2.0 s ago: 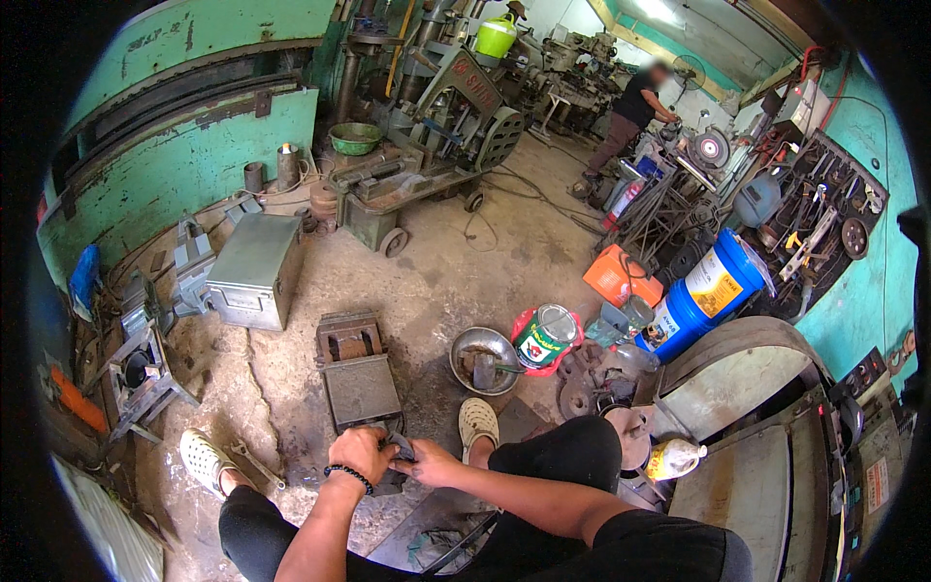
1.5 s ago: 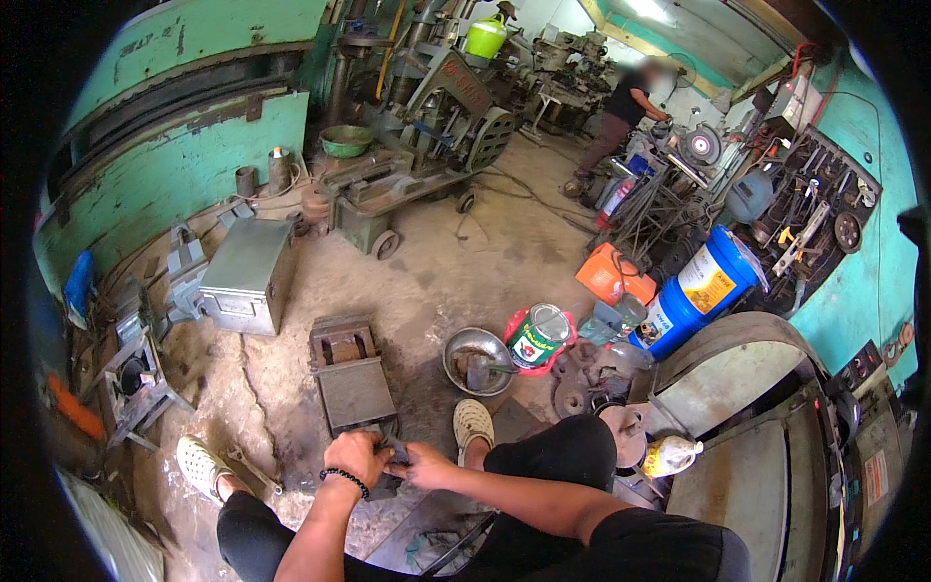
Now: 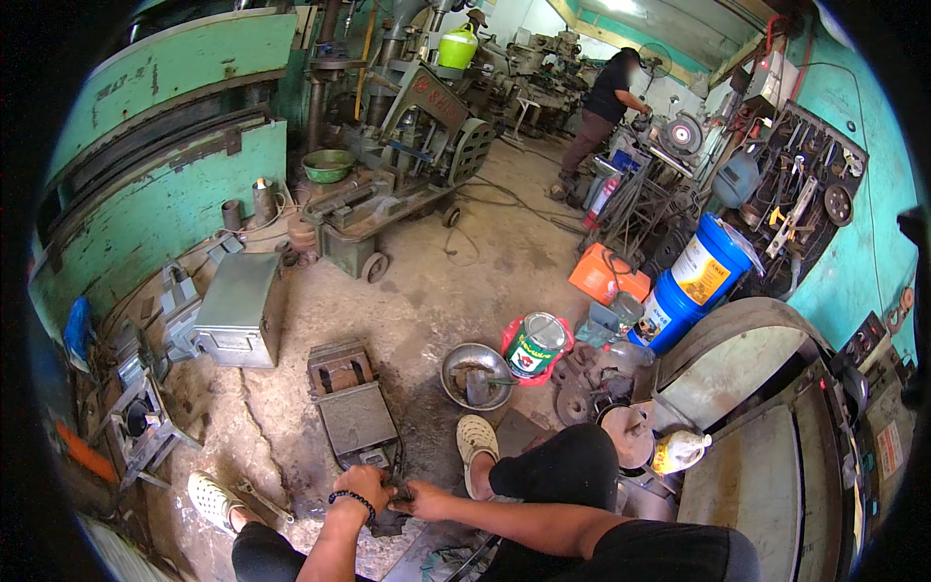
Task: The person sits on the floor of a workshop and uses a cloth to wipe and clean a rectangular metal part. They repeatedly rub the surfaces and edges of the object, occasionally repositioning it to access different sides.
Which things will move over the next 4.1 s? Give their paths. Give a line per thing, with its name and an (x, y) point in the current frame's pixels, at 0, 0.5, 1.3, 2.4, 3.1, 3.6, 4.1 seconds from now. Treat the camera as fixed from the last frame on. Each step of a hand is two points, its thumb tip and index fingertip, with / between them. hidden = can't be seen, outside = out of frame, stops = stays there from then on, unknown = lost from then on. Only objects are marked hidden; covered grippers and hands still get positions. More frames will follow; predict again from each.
left hand: (395, 492)/(385, 479) (394, 500)/(383, 486) (418, 473)/(408, 451) (387, 519)/(374, 503) (382, 510)/(378, 497) (381, 499)/(376, 488) (381, 511)/(375, 500)
right hand: (386, 508)/(403, 498) (385, 515)/(395, 503) (417, 473)/(426, 459) (391, 520)/(398, 509) (385, 518)/(395, 507) (389, 506)/(387, 490) (407, 498)/(396, 474)

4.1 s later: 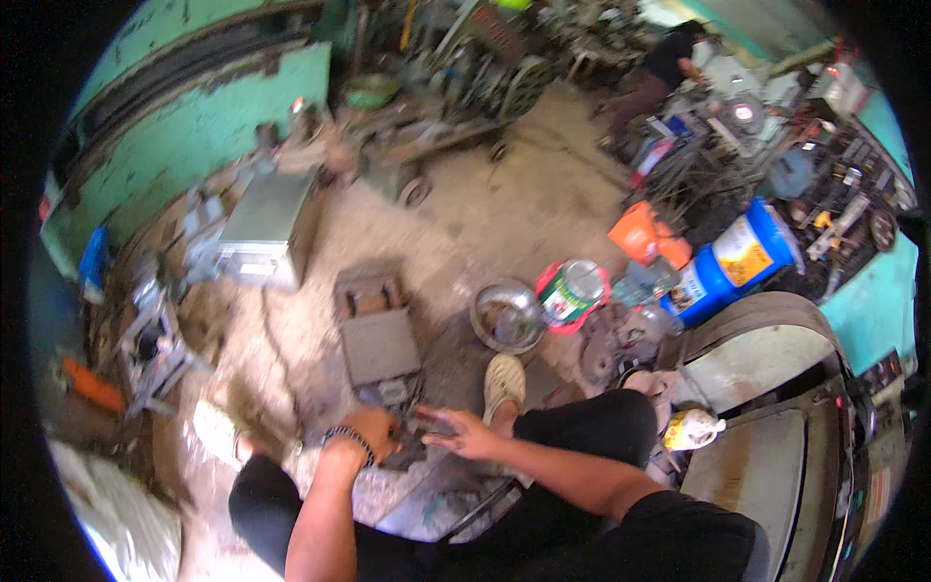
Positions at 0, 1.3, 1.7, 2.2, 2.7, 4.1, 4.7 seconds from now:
dark gray cleaning rag: (410, 432) (439, 385) (426, 392) (432, 410) (419, 415) stops
left hand: (398, 449)/(392, 437) (391, 464)/(382, 446) (400, 466)/(392, 447) (410, 472)/(401, 455) (411, 474)/(403, 454) (432, 481)/(424, 462) (430, 487)/(424, 468)
right hand: (426, 437)/(417, 410) (441, 391)/(440, 377) (429, 398)/(432, 391) (440, 412)/(433, 402) (420, 428)/(422, 402) (432, 414)/(425, 397) (423, 416)/(425, 400)

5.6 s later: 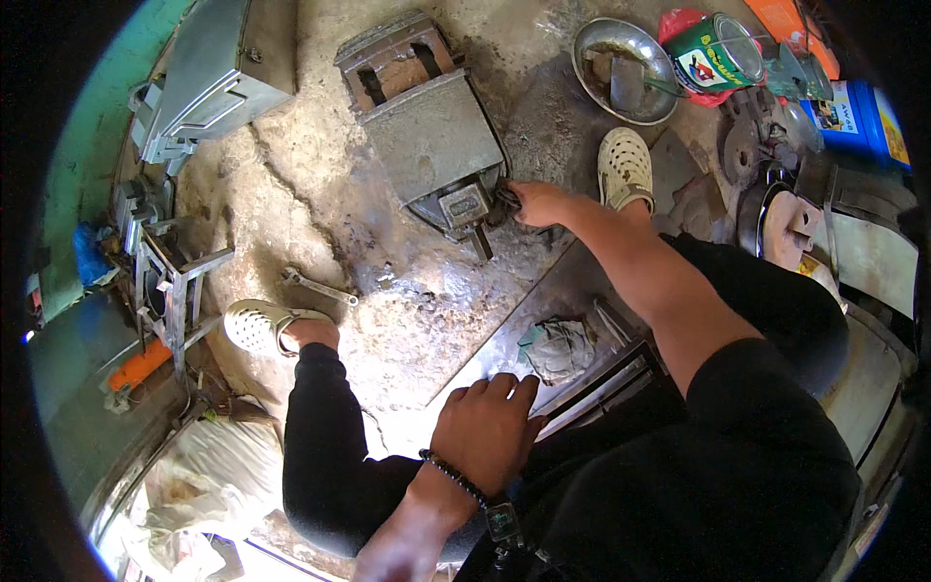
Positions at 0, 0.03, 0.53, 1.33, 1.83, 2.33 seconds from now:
dark gray cleaning rag: (503, 202) (504, 201) (507, 226) (508, 198) (511, 218) (508, 238)
right hand: (516, 216)/(506, 181) (518, 217)/(507, 182) (516, 239)/(515, 204) (521, 215)/(506, 176) (524, 238)/(517, 199) (513, 254)/(508, 215)

